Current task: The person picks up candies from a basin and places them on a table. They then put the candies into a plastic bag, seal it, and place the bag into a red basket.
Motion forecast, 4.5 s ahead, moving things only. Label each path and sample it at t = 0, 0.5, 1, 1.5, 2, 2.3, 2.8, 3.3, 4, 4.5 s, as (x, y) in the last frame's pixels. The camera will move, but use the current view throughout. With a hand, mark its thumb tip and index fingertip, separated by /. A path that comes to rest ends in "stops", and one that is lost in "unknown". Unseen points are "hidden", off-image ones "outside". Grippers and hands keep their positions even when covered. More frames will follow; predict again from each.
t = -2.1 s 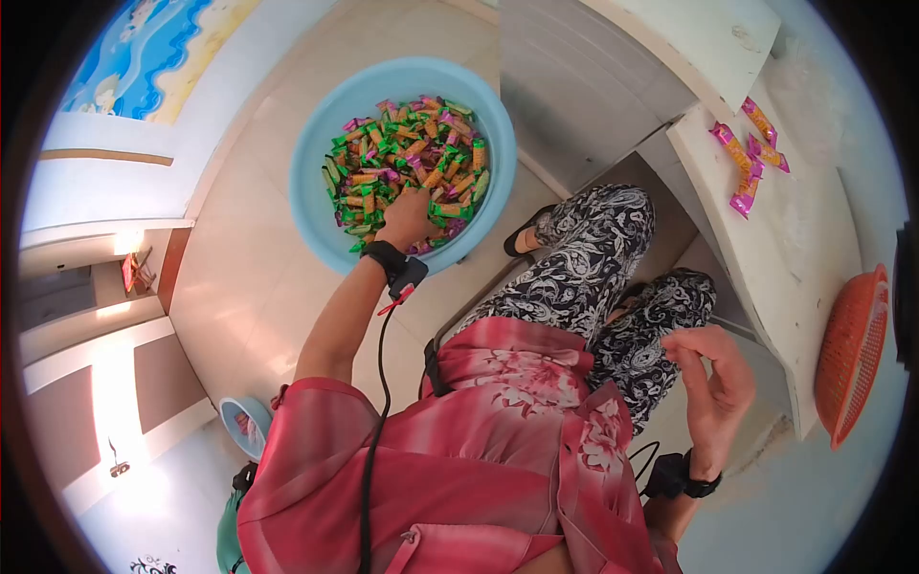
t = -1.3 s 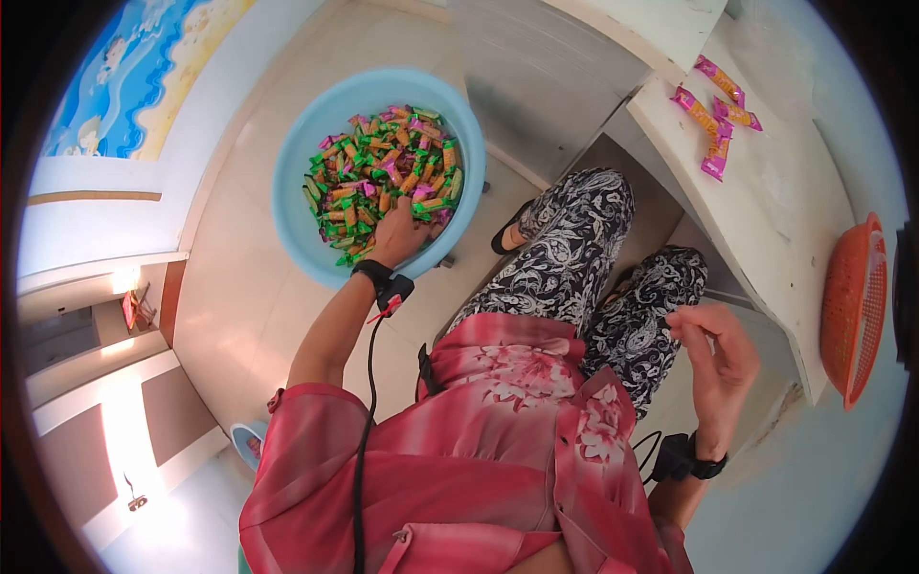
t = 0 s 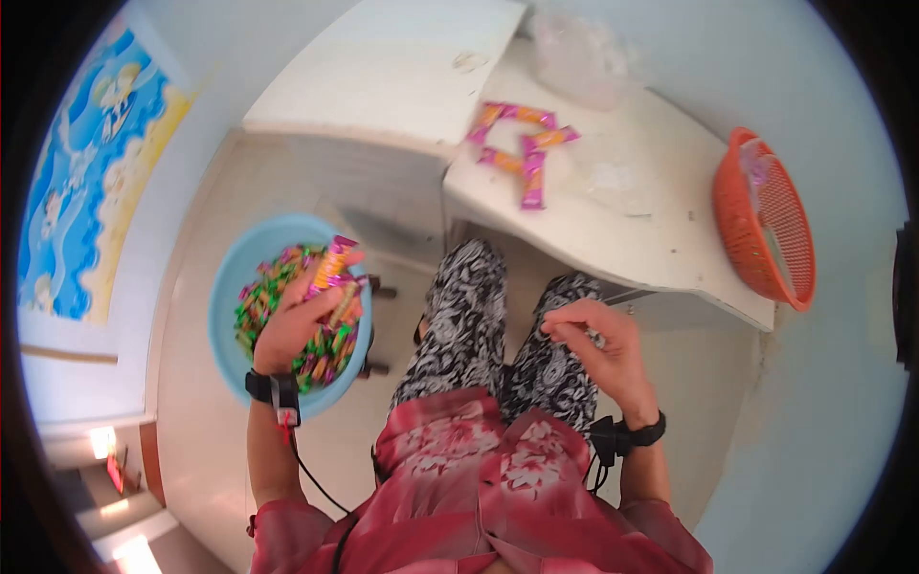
handful of purple and orange wrapped candies: (333, 268) (549, 121) (546, 129) (523, 126) stops
clear plastic zip bag: (617, 184) (617, 184) (617, 184) (620, 184) (615, 206) (602, 207) (609, 221) (610, 214) (624, 210) (630, 213)
left hand: (339, 284)/(356, 256) (541, 142)/(541, 110) (551, 136)/(576, 92) (601, 206)/(601, 197) (604, 211)/(616, 218) (603, 240)/(614, 247) (604, 252)/(604, 259) (607, 235)/(597, 198) (607, 236)/(597, 236) (611, 238)/(607, 238)
right hand: (561, 326)/(551, 319) (595, 305)/(588, 292) (628, 280)/(624, 269) (639, 278)/(637, 267) (637, 244)/(647, 227) (617, 252)/(621, 244) (627, 246)/(625, 242) (632, 250)/(634, 242) (643, 242)/(648, 232) (628, 262)/(633, 244)

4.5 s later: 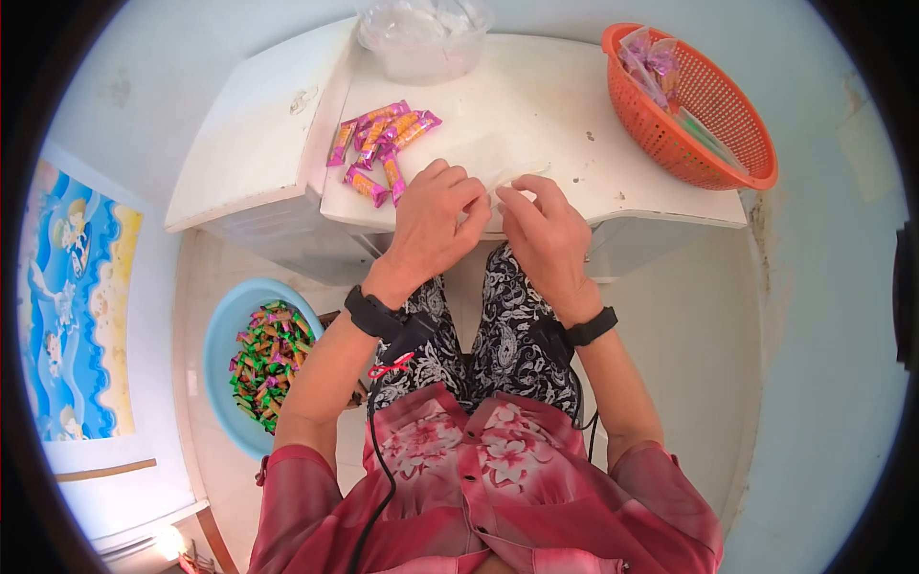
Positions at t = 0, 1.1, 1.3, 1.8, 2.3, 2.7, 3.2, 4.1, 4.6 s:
clear plastic zip bag: (491, 165) (507, 172) (498, 170) (522, 161) (522, 162) (523, 162) (531, 167) (499, 189) (491, 187)
purple and orange wrapped candy: (393, 175) (393, 175) (393, 175) (387, 172) (411, 145) (535, 227) (506, 189) (481, 202) (467, 204)
left hand: (478, 200)/(475, 201) (474, 200)/(473, 191) (472, 198)/(470, 183) (491, 197)/(479, 163) (475, 197)/(474, 171) (482, 189)/(474, 175) (495, 210)/(500, 200) (487, 161)/(480, 139) (493, 167)/(493, 159)
right hand: (514, 216)/(506, 195) (503, 229)/(503, 209) (471, 218)/(468, 202) (402, 189)/(401, 174) (430, 161)/(432, 139) (560, 251)/(559, 235) (529, 215)/(529, 208) (515, 202)/(502, 195) (494, 202)/(494, 187)

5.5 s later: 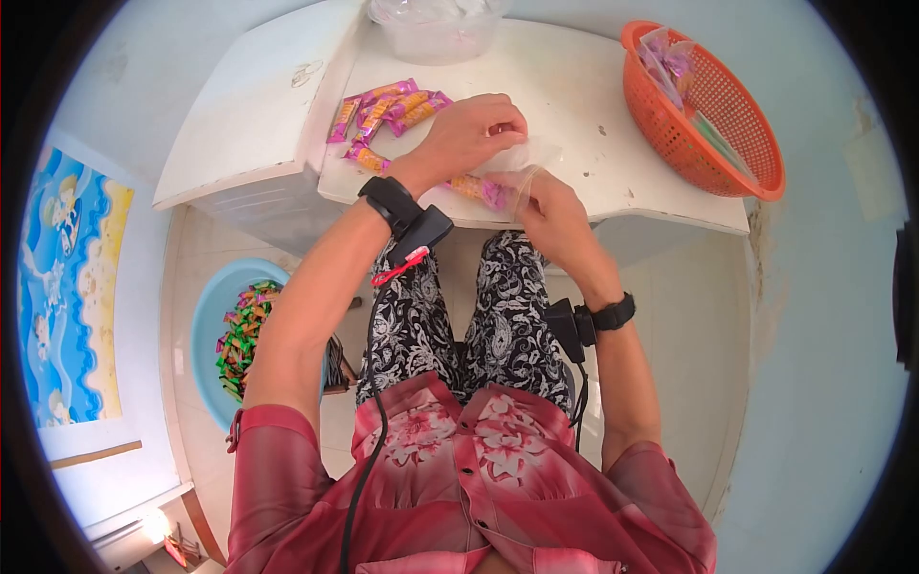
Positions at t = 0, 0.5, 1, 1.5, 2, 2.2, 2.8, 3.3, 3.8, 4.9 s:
clear plastic zip bag: (507, 172) (506, 166) (506, 166) (506, 166) (506, 166) (506, 166) (512, 175) (516, 166) (496, 167) (488, 178)
purple and orange wrapped candy: (368, 159) (368, 159) (368, 159) (365, 161) (373, 149) (396, 166) (581, 202) (572, 210) (502, 180) (485, 169)
left hand: (520, 138)/(517, 134) (420, 118)/(424, 90) (355, 191)/(354, 177) (357, 194)/(355, 177) (355, 188)/(354, 174) (356, 189)/(354, 173) (490, 203)/(479, 174) (515, 203)/(508, 185) (507, 218)/(514, 206) (439, 178)/(433, 125)
right hand: (517, 197)/(501, 185) (551, 230)/(543, 211) (414, 182)/(408, 170) (391, 174)/(393, 160) (383, 165)/(389, 154) (417, 170)/(400, 173) (596, 224)/(590, 211) (577, 232)/(588, 216) (516, 200)/(535, 193) (523, 189)/(521, 181)

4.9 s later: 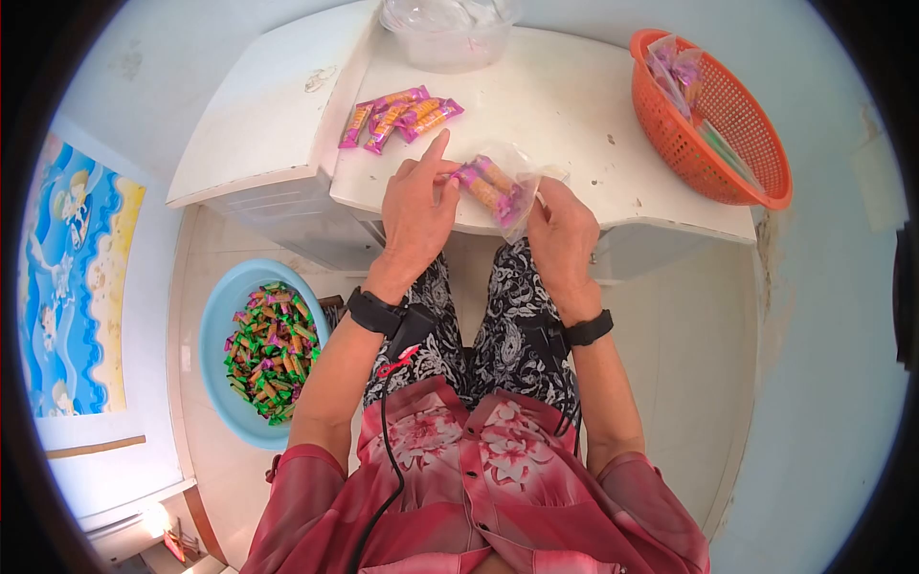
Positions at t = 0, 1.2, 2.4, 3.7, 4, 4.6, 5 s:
clear plastic zip bag: (500, 185) (514, 190) (528, 181) (506, 186) stops
purple and orange wrapped candy: (385, 125) (388, 130) (582, 224) (513, 168) (522, 175) stops
left hand: (451, 185)/(446, 132) (402, 166)/(393, 119) (523, 220)/(523, 205) (450, 207)/(451, 164) (451, 162)/(463, 119) (469, 167)/(470, 128) (437, 150)/(429, 116)
right hand: (534, 197)/(532, 189) (588, 225)/(586, 209) (597, 243)/(610, 230) (564, 187)/(566, 157) (545, 223)/(551, 188) (538, 195)/(534, 171) (548, 214)/(544, 175)

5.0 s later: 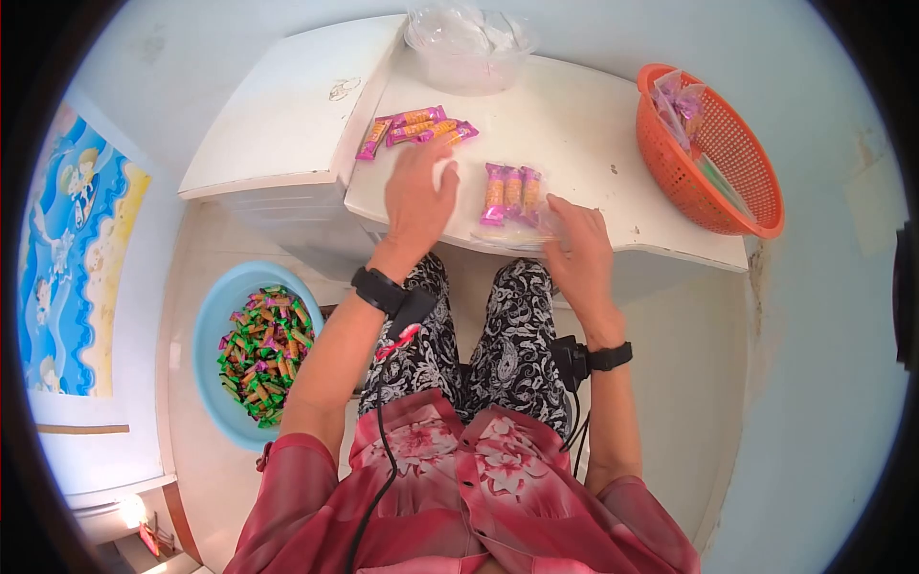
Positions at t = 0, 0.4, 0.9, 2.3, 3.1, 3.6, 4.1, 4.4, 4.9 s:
clear plastic zip bag: (511, 204) (512, 205) (518, 205) (531, 211) (529, 216) (528, 226) (531, 226) (527, 222) (524, 217)
purple and orange wrapped candy: (439, 129) (441, 128) (500, 246) (549, 228) (542, 205) (541, 209) (543, 212) (540, 202) (542, 193)
left hand: (453, 169)/(447, 136) (430, 139)/(426, 121) (483, 268)/(484, 249) (529, 166)/(532, 133) (540, 189)/(553, 181) (544, 194)/(546, 189) (546, 200)/(552, 193) (539, 199)/(545, 186) (542, 214)/(546, 185)
right hand: (553, 237)/(552, 199) (551, 243)/(563, 206) (559, 233)/(567, 225) (539, 261)/(568, 217) (548, 238)/(557, 209) (546, 241)/(555, 223) (551, 229)/(556, 219) (558, 239)/(560, 228) (550, 238)/(552, 221)

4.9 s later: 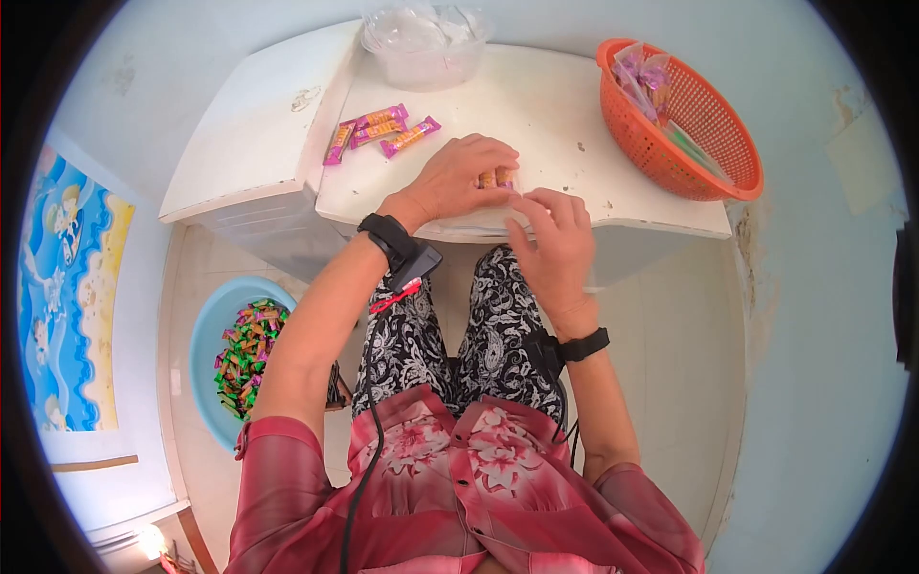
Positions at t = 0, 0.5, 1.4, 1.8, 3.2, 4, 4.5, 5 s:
clear plastic zip bag: (488, 202) (485, 199) (473, 185) (473, 185) (480, 188) (472, 178) (473, 180) (475, 188)
purple and orange wrapped candy: (411, 136) (411, 136) (410, 129) (464, 226) (493, 250) (461, 179) stops
left hand: (509, 198)/(510, 169) (502, 202)/(512, 170) (398, 150)/(398, 132) (433, 232)/(452, 212) (448, 213)/(449, 206) (449, 214)/(451, 202) (446, 222)/(451, 211) (418, 193)/(417, 180)
right hand: (517, 221)/(517, 203) (501, 233)/(493, 225) (524, 231)/(520, 215) (493, 246)/(489, 211) (513, 283)/(514, 271) (471, 214)/(471, 203) (479, 213)/(476, 203) (525, 238)/(519, 223)

